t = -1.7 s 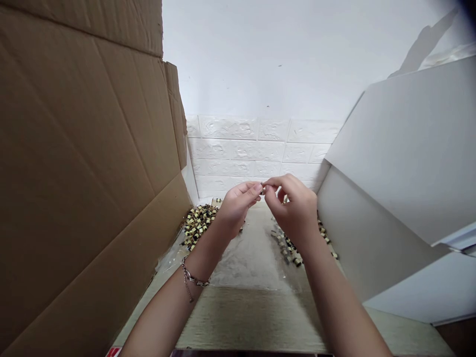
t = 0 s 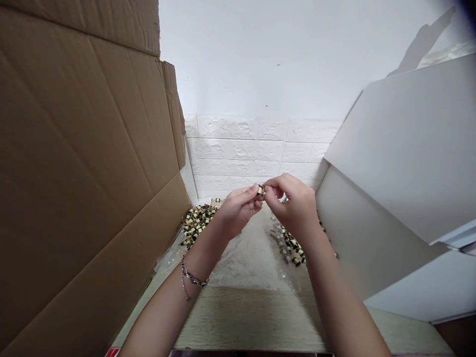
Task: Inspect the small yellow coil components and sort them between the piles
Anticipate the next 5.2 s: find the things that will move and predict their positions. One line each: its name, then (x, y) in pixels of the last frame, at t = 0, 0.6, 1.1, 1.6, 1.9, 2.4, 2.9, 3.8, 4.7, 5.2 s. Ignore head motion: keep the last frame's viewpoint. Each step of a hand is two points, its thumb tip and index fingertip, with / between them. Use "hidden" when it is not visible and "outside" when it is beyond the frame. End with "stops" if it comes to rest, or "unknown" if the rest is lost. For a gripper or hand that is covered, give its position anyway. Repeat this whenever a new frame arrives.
small yellow and black coil: (260, 190) (266, 188) (258, 194) (258, 189) (257, 188) (253, 185) (258, 188) (262, 195) (263, 200) (260, 194)
left hand: (258, 185)/(266, 193) (253, 199)/(252, 181) (261, 195)/(252, 183) (260, 193)/(257, 187) (259, 194)/(258, 182) (259, 188)/(257, 183) (254, 182)/(262, 187) (258, 186)/(265, 195) (260, 192)/(268, 203) (256, 186)/(266, 195)
right hand: (269, 189)/(265, 192) (277, 187)/(274, 191) (267, 192)/(265, 196) (268, 190)/(267, 195) (267, 190)/(264, 192) (267, 188)/(261, 188) (269, 187)/(263, 188) (277, 192)/(272, 196) (281, 194)/(276, 197) (277, 192)/(273, 194)

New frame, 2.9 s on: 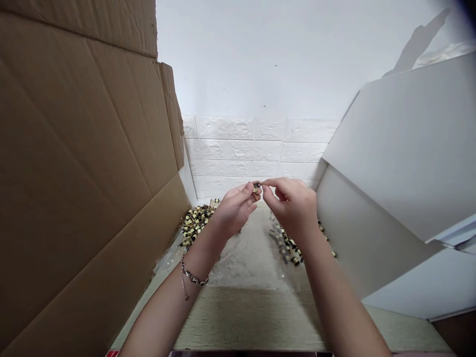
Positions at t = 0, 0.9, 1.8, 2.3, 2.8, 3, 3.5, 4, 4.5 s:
small yellow and black coil: (257, 188) (260, 195) (261, 200) (259, 195) (260, 188) (257, 189) stops
left hand: (252, 182)/(260, 187) (256, 186)/(263, 195) (258, 192)/(266, 202) (254, 186)/(265, 195) (271, 200)/(256, 177) (266, 197)/(257, 186) (260, 196)/(260, 183) (259, 186)/(261, 185) (256, 184)/(264, 192)
right hand: (267, 187)/(262, 188) (275, 192)/(270, 196) (279, 193)/(274, 197) (275, 192)/(272, 194) (277, 188)/(275, 191) (273, 188)/(271, 193) (273, 189)/(271, 193) (268, 190)/(265, 192) (266, 191)/(262, 196)

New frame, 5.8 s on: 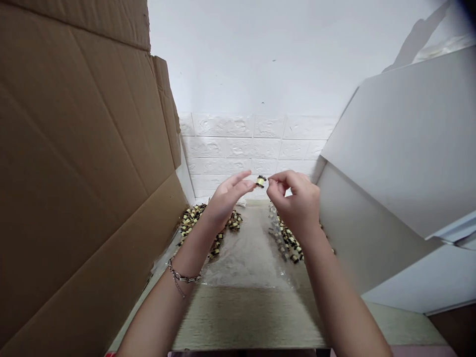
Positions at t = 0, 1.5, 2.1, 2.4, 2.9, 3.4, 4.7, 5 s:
small yellow and black coil: (261, 181) (254, 187) (252, 184) (257, 182) (255, 189) (253, 188) (252, 187) (253, 193)
left hand: (253, 182)/(253, 173) (256, 190)/(254, 183) (259, 186)/(257, 181) (256, 183)/(259, 181) (250, 180)/(264, 185) (248, 179)/(263, 190) (249, 181)/(257, 187) (251, 188)/(261, 196)
right hand: (274, 183)/(271, 187) (265, 189)/(263, 191) (268, 188)/(265, 192) (267, 189)/(264, 194) (267, 190)/(263, 194) (265, 188)/(263, 192) (262, 188)/(260, 199) (258, 191)/(252, 207)

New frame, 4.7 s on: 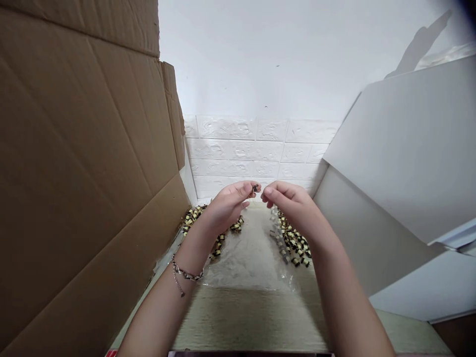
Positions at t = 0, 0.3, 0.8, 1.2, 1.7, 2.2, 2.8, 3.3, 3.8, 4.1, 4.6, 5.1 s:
left hand: (251, 183)/(259, 189) (254, 191)/(264, 198) (254, 194)/(264, 198) (255, 196)/(262, 194) (257, 191)/(265, 190) (258, 192)/(263, 188) (260, 195)/(261, 188) (258, 194)/(262, 188) (260, 196)/(262, 190) (258, 196)/(261, 189) (259, 193)/(264, 191) (259, 194)/(263, 192)
right hand: (264, 190)/(262, 201) (261, 193)/(254, 209) (261, 192)/(249, 211) (262, 187)/(258, 209) (261, 190)/(261, 207) (260, 190)/(262, 205) (261, 191)/(263, 208) (259, 190)/(259, 211) stops

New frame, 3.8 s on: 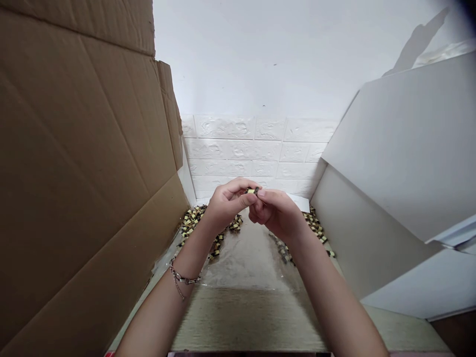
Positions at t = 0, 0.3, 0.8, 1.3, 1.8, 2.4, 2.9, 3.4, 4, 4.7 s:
right hand: (257, 191)/(260, 211) (258, 190)/(262, 210) (257, 190)/(259, 211) (258, 191)/(260, 212) (258, 193)/(263, 212) (261, 192)/(269, 208) (257, 191)/(260, 212) stops

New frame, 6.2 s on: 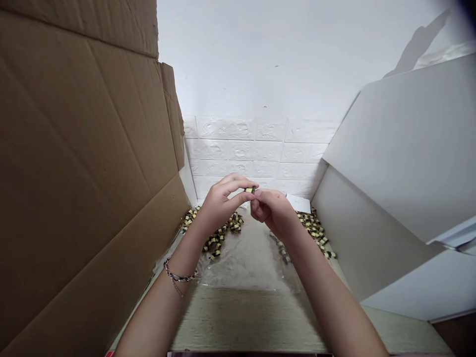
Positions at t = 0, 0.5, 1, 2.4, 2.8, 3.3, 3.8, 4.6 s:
small yellow and black coil: (250, 189) (251, 189) (253, 187) (253, 189) (252, 189) (253, 189) (260, 184) (253, 189)
left hand: (254, 195)/(259, 188) (255, 194)/(260, 187) (250, 187)/(256, 184) (248, 181)/(260, 188) (249, 182)/(264, 188) (245, 178)/(260, 183) (252, 192)/(255, 170) (255, 197)/(258, 183)
right hand: (253, 192)/(255, 210) (254, 193)/(260, 209) (256, 191)/(258, 208) (259, 189)/(254, 185) (260, 192)/(253, 186) (262, 189)/(255, 184) (260, 181)/(260, 179) (255, 183)/(251, 183)

